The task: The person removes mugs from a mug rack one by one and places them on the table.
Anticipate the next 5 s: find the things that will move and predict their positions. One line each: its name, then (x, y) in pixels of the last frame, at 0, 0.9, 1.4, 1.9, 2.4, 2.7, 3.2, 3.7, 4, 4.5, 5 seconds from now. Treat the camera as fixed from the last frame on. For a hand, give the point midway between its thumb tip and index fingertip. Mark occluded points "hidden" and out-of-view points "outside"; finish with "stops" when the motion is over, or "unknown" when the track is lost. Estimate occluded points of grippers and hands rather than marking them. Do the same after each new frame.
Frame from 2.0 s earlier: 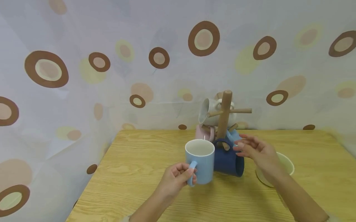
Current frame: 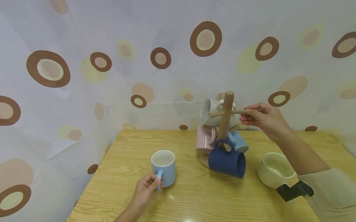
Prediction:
left hand: (167, 176) (168, 173) (168, 175) (166, 177) (166, 178) (164, 178) (162, 173) (167, 171) (176, 171) (190, 157) (201, 138)

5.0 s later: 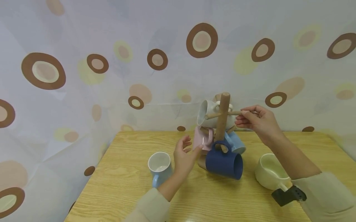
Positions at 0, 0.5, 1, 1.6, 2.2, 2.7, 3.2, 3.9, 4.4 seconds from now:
large white mug: (212, 115) (212, 115) (212, 115) (212, 115) (212, 114) (211, 113) (207, 113) (203, 112) (202, 111)
left hand: (198, 139) (203, 128) (209, 123) (212, 121) (214, 120) (214, 118) (208, 113) (204, 112) (203, 110)

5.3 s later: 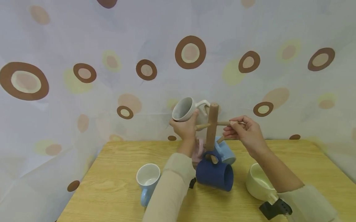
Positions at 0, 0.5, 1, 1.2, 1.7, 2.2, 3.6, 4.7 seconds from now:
large white mug: (187, 113) (185, 110) (175, 114) (174, 116) (174, 124) (173, 132) (181, 152) (185, 157)
left hand: (190, 112) (186, 108) (176, 112) (175, 114) (174, 123) (172, 130) (180, 148) (185, 153)
right hand: (231, 122) (231, 122) (231, 123) (231, 123) (230, 123) (229, 124) (192, 160) (194, 168)

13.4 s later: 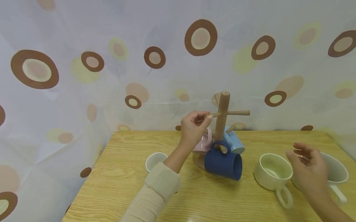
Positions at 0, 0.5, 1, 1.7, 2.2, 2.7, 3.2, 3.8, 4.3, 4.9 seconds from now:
dark blue mug: (223, 165) (223, 165) (223, 165) (223, 165) (223, 165) (225, 165) (225, 165) (226, 165) (230, 164) (233, 167)
left hand: (213, 115) (213, 116) (213, 115) (213, 116) (216, 140) (223, 163) (225, 164) (227, 163) (229, 163) (232, 167)
right hand: (290, 147) (254, 118) (245, 110) stops

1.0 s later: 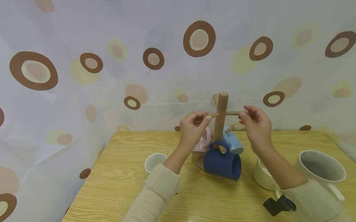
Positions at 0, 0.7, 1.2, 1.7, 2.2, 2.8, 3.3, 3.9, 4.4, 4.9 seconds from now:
dark blue mug: (222, 165) (222, 165) (222, 165) (224, 165) (224, 165) (225, 165) (229, 164) (231, 167) (229, 171) (223, 171)
left hand: (212, 116) (212, 117) (215, 140) (222, 163) (224, 164) (226, 163) (228, 164) (230, 167) (228, 170) (224, 170)
right hand: (244, 110) (242, 111) (242, 111) (242, 112) (242, 112) (242, 111) (242, 111) (242, 112) (246, 112) (252, 147)

